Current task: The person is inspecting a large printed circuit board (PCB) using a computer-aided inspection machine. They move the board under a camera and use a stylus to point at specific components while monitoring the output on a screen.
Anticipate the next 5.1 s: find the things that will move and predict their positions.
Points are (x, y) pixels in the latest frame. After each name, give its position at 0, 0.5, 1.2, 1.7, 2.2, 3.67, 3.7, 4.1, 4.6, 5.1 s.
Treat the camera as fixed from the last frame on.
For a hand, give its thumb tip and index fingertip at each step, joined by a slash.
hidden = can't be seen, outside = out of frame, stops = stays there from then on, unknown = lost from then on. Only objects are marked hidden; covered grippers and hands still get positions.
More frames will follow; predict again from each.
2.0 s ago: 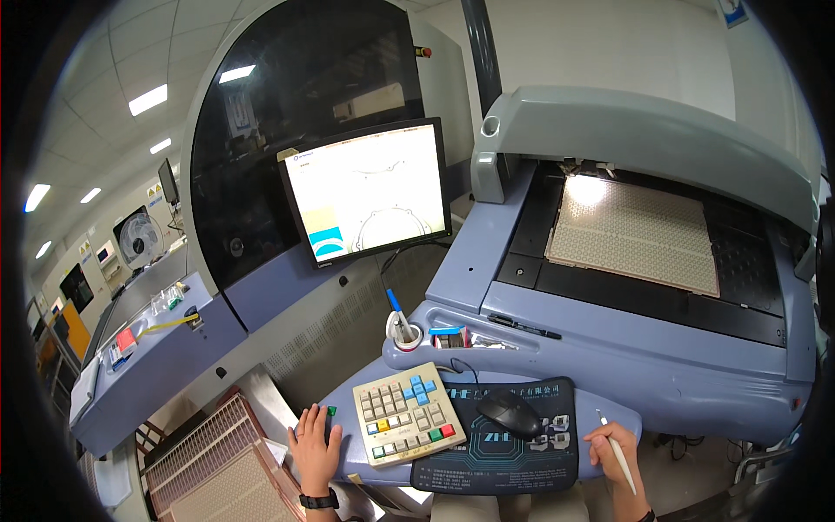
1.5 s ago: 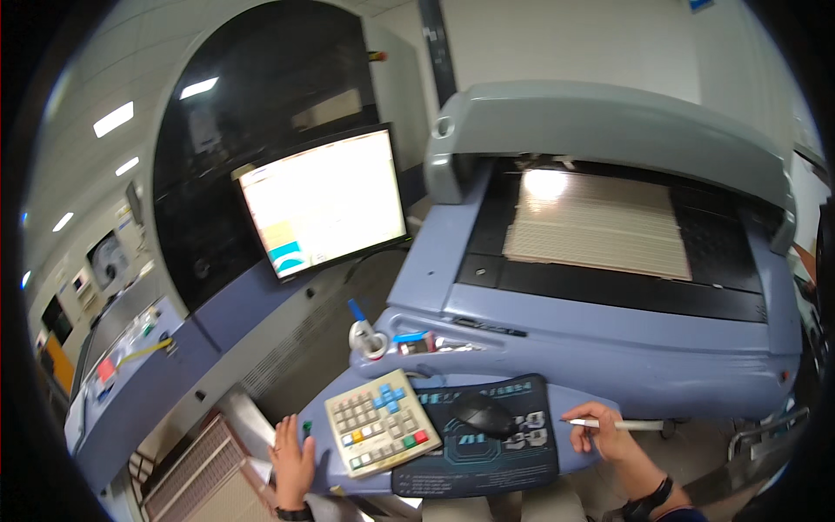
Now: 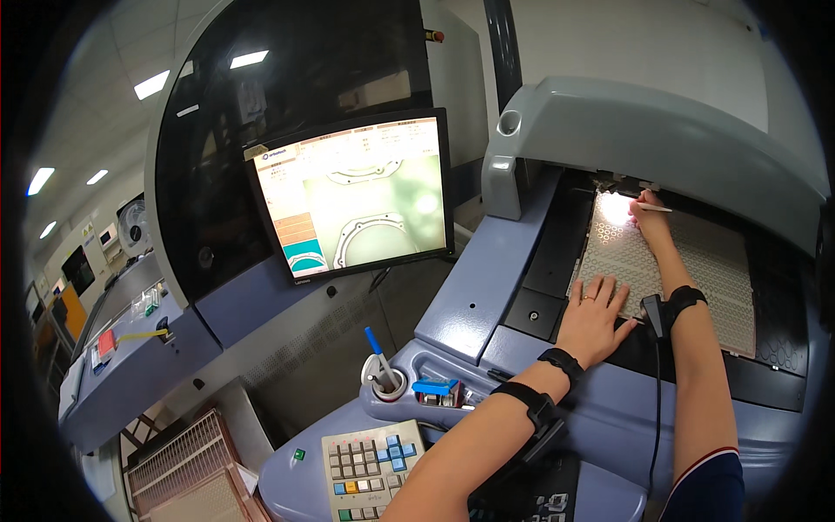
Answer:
white pen-like craft knife (stylus): (650, 206) (650, 207) (651, 206) (652, 204) (656, 204) outside outside outside outside outside
right hand: (630, 203)/(634, 205) (632, 204)/(638, 207) (632, 204)/(639, 205) (633, 203)/(637, 207) (634, 201)/(636, 205) (609, 499)/(604, 497) (608, 501)/(602, 499) (599, 510)/(595, 507) (600, 511)/(595, 510) (615, 510)/(598, 512)

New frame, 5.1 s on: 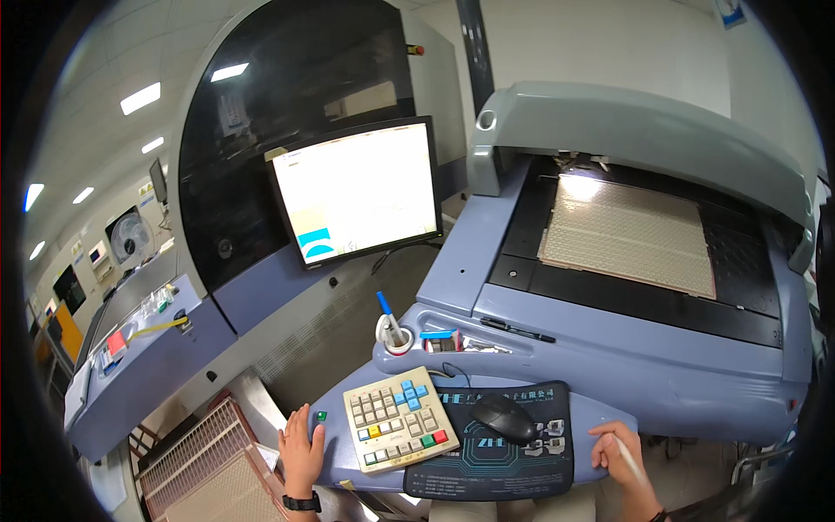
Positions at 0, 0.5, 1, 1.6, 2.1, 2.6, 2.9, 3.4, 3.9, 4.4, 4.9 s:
white pen-like craft knife (stylus): (625, 454) (660, 222) (605, 184) (602, 178) (607, 176) (606, 176) (609, 172) (609, 173) (610, 173) (606, 198) (660, 394)
left hand: (321, 430)/(304, 408) (545, 322)/(544, 288) (584, 272)/(580, 245) (592, 271)/(583, 242) (593, 273)/(584, 243) unknown
right hand: (606, 432)/(592, 440) (634, 228)/(633, 233) (586, 184)/(587, 183) (586, 175)/(591, 180) (588, 176)/(592, 179) (587, 175)/(591, 180) (589, 173)/(591, 178) (589, 174)/(592, 179) (591, 174)/(592, 178) (598, 195)/(601, 187) (633, 378)/(634, 387)

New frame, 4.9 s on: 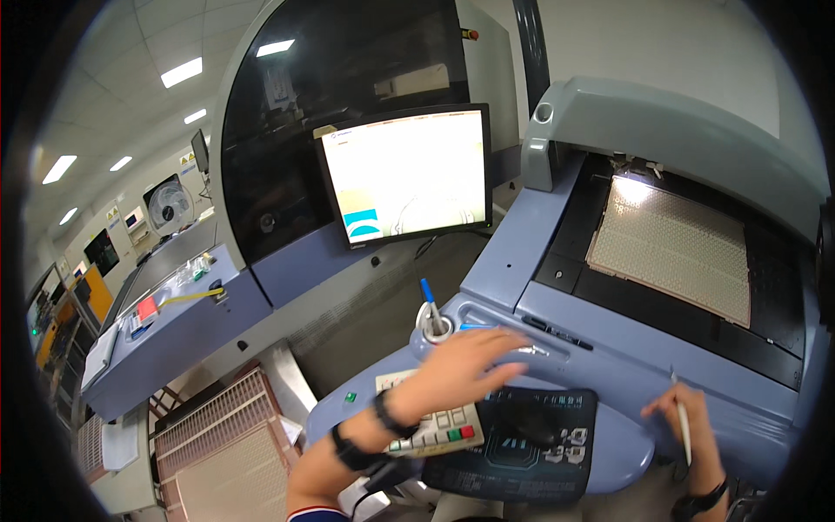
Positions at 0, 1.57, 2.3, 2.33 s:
white pen-like craft knife (stylus): (682, 418) (616, 480) (672, 437) (683, 424)
left hand: (514, 366)/(521, 340) (356, 414)/(320, 381) (339, 428)/(341, 424) (342, 433)/(349, 438)
right hand: (660, 397)/(660, 406) (607, 459)/(605, 459) (658, 421)/(657, 408) (670, 408)/(670, 393)

